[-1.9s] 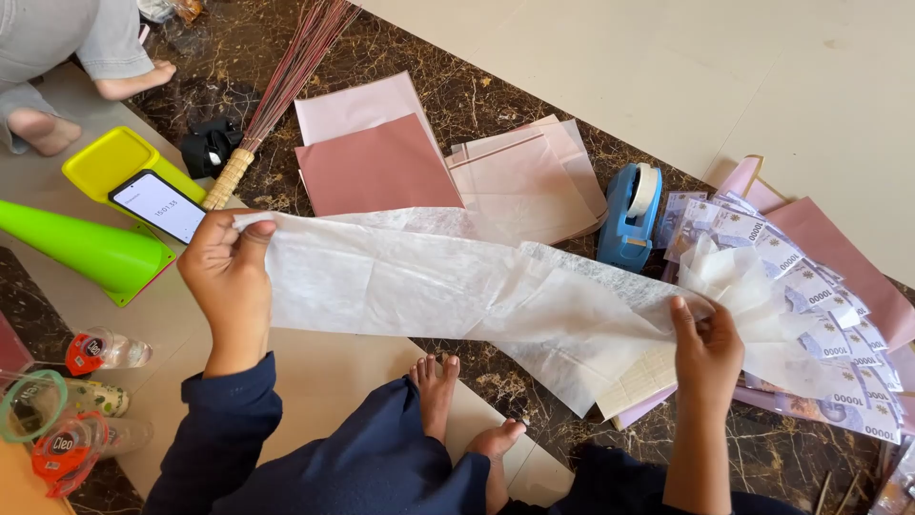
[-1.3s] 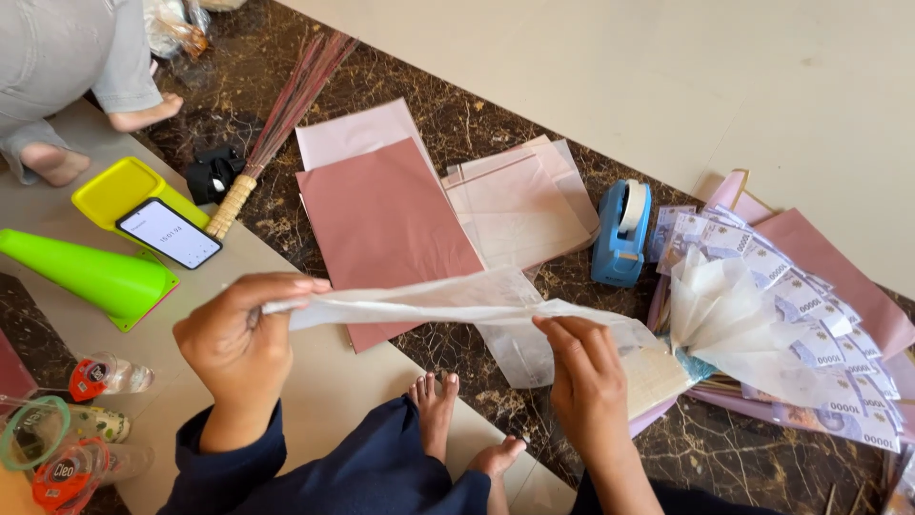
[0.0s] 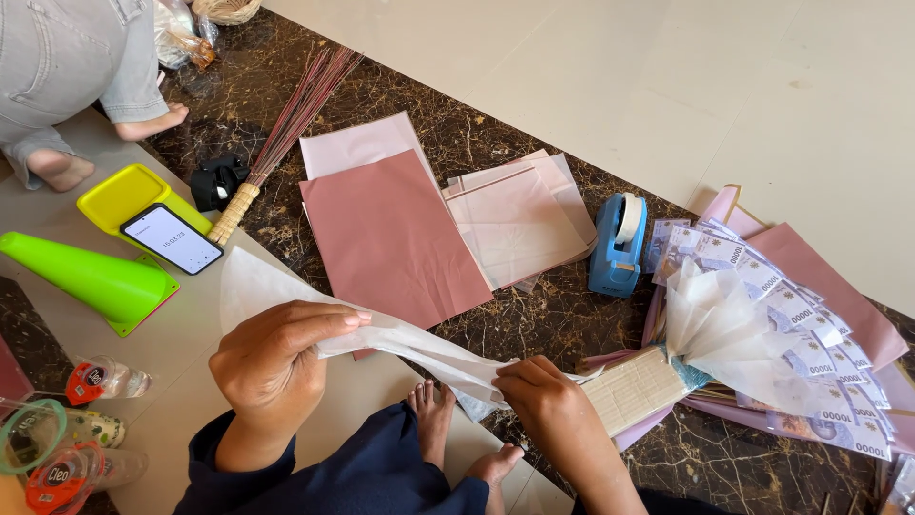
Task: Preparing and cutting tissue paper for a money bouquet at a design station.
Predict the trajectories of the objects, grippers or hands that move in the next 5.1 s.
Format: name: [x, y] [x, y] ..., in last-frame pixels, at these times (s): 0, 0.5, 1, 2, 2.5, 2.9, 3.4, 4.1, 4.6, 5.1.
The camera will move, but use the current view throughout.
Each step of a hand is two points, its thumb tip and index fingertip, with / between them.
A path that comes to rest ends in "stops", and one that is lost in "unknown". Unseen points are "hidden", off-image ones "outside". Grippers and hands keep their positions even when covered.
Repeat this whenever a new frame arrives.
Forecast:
white translucent tissue paper sheet: [407, 343] [426, 341] [448, 287] [499, 367] [522, 368] [525, 343] [492, 341] [493, 359] [499, 354] [503, 358]
left hand: [322, 302]/[353, 318] [333, 271]/[312, 247] [509, 389]/[488, 363] [478, 367]/[465, 370] [444, 350]/[446, 344] [497, 380]/[500, 359] [515, 384]/[488, 378] [504, 381]/[498, 392] [504, 381]/[498, 393] [510, 390]/[508, 400]
right hand: [503, 391]/[496, 383] [485, 393]/[521, 395] [483, 382]/[492, 361] [509, 375]/[509, 371] [561, 365]/[558, 361] [550, 361]/[544, 353] [509, 362]/[506, 355] [518, 352]/[520, 353] [530, 341]/[532, 345] [541, 341]/[543, 340]

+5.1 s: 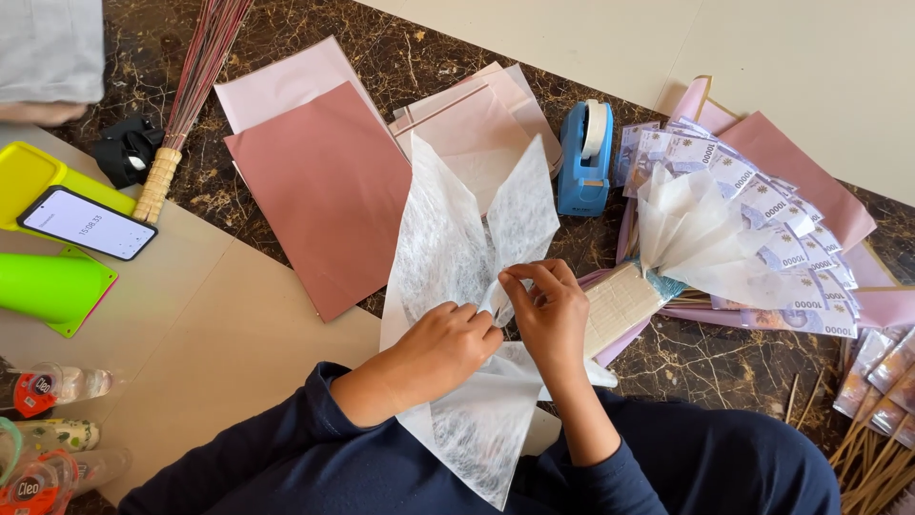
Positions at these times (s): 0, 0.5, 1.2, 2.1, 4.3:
white translucent tissue paper sheet: [469, 300] [491, 324] [493, 357] [493, 349] [403, 290]
left hand: [480, 331]/[480, 342] [478, 304]/[490, 293] [515, 347]/[494, 334] [447, 264]/[434, 272] [346, 336]/[307, 318]
right hand: [507, 276]/[509, 275] [507, 291]/[507, 280] [542, 335]/[537, 326] [547, 337]/[538, 336] unknown

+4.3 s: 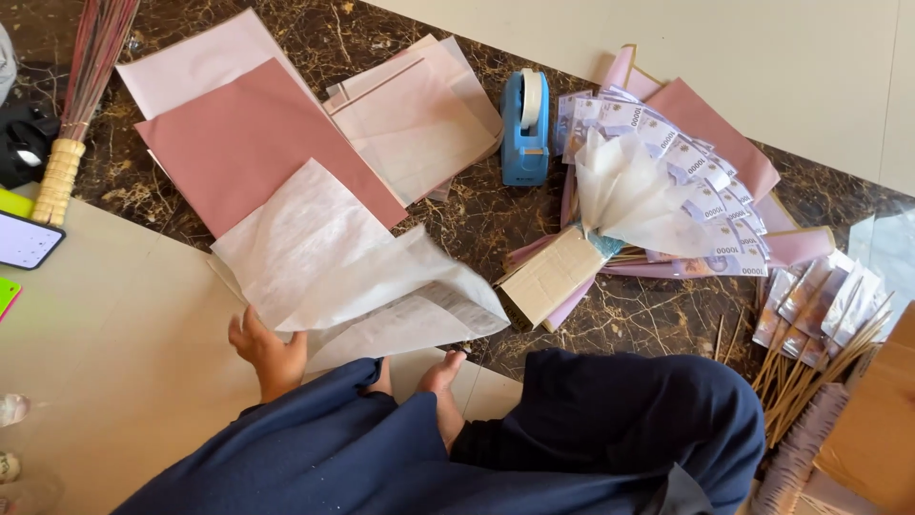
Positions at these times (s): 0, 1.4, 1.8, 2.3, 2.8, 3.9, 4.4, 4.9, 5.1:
white translucent tissue paper sheet: [357, 275] [360, 277] [365, 261] [394, 260] [406, 257] [402, 266] [373, 258] [382, 254] [384, 253]
left hand: [301, 326]/[257, 311] [322, 309]/[320, 319] [310, 269]/[303, 274] [357, 294]/[335, 295] [342, 279]/[334, 282] [336, 285]/[329, 269] [312, 293]/[297, 281] [331, 299]/[316, 291] [328, 299]/[314, 293]

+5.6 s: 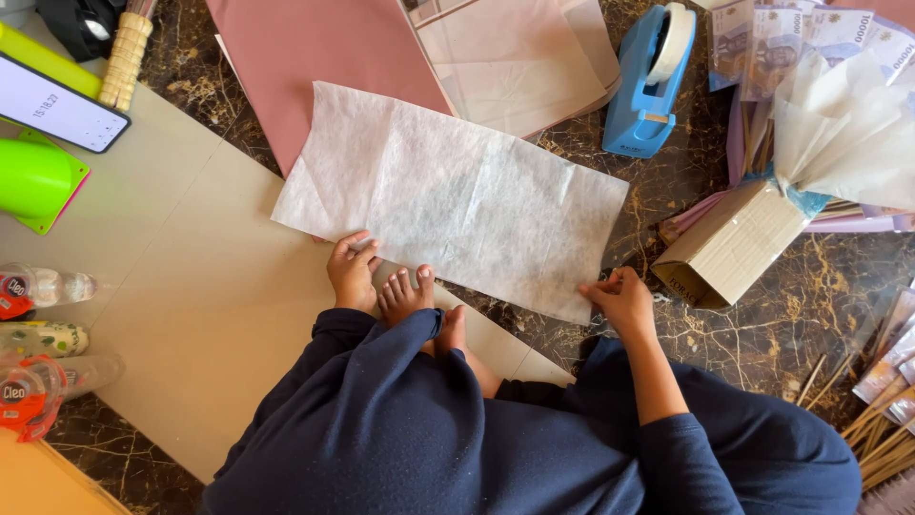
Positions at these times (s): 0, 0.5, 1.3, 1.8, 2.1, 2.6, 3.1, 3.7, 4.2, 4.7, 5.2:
white translucent tissue paper sheet: [450, 200] [459, 210] [455, 211] [461, 218] [462, 216] [457, 204] [457, 204] [465, 204] [467, 208] [468, 215] [468, 220]
left hand: [377, 242]/[365, 233] [364, 241]/[352, 233] [349, 239]/[334, 229] [325, 240]/[299, 230] [316, 239]/[291, 229] [317, 241]/[305, 234] [314, 243]/[302, 233] [310, 243]/[289, 234] [304, 239]/[296, 239] [296, 241]/[292, 245] [296, 245]/[292, 250]
right hand: [583, 287]/[608, 285] [583, 290]/[589, 282] [581, 301]/[588, 291] [587, 306]/[592, 296] [589, 303]/[596, 293] [588, 294]/[594, 278] [588, 296]/[594, 280] [590, 294]/[599, 284] [594, 301]/[601, 291] [591, 310]/[596, 303] [593, 310]/[595, 305]

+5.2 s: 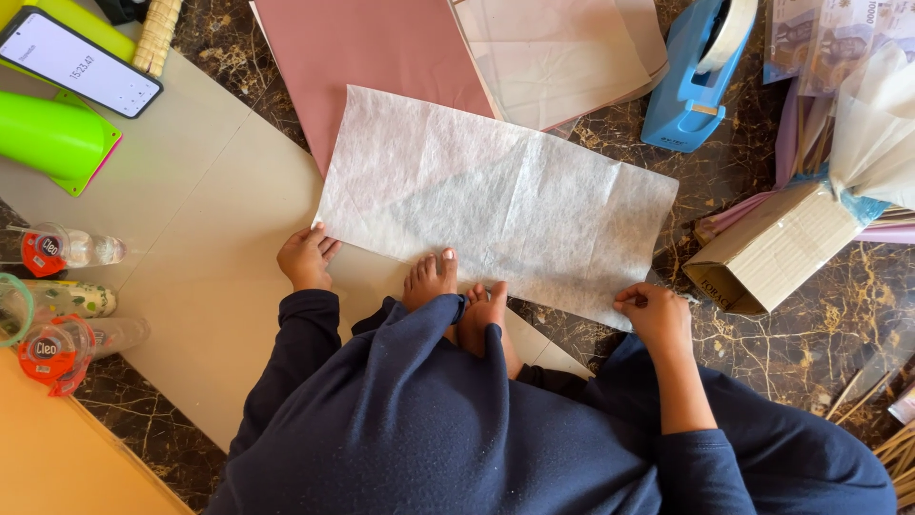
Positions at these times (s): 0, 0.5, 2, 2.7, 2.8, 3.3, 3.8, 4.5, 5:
white translucent tissue paper sheet: [493, 206] [493, 208] [488, 196] [493, 199] [495, 201] [495, 211] [495, 196] [468, 173] [468, 183]
left hand: [318, 222]/[314, 226] [317, 225]/[314, 228] [516, 160]/[520, 122] [393, 116]/[386, 89] [389, 111]/[381, 88] [378, 109]/[374, 101] [359, 77]/[373, 84] [328, 93]/[332, 95] [321, 83]/[322, 92]
right hand: [616, 306]/[619, 301] [613, 308]/[616, 304] [609, 176]/[648, 154] [612, 177]/[650, 155] [613, 175]/[651, 155] [648, 177]/[657, 172] [676, 171]/[682, 162] [344, 104]/[343, 80] [529, 134]/[530, 128]

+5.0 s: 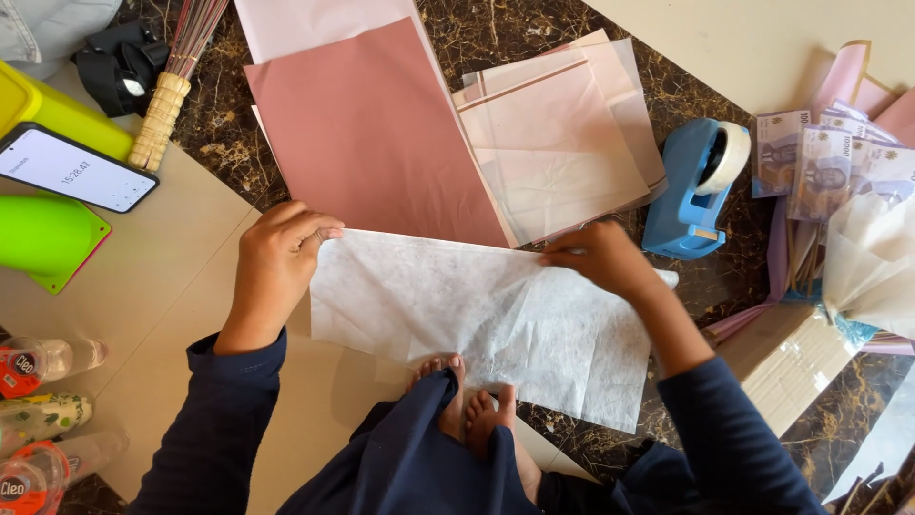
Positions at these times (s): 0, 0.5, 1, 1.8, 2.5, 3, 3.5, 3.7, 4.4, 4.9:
white translucent tissue paper sheet: [483, 318] [493, 322] [503, 319] [506, 311] [494, 275] [479, 233] [476, 231] [473, 231] stops
left hand: [338, 226]/[339, 235] [332, 221]/[340, 226] [331, 208]/[347, 210] [399, 353]/[400, 366] [372, 273]/[368, 278] [395, 205]/[372, 205] [418, 283]/[399, 268] [409, 281]/[391, 268] [412, 318]/[378, 286] [408, 328]/[393, 311]
right hand: [541, 263]/[541, 253] [659, 295]/[656, 283] [685, 290]/[679, 279] [674, 283]/[670, 275] [669, 303]/[671, 294] [601, 341]/[607, 337] [586, 347]/[592, 344] [573, 357]/[579, 352] [563, 364]/[573, 362] [563, 373]/[571, 368]

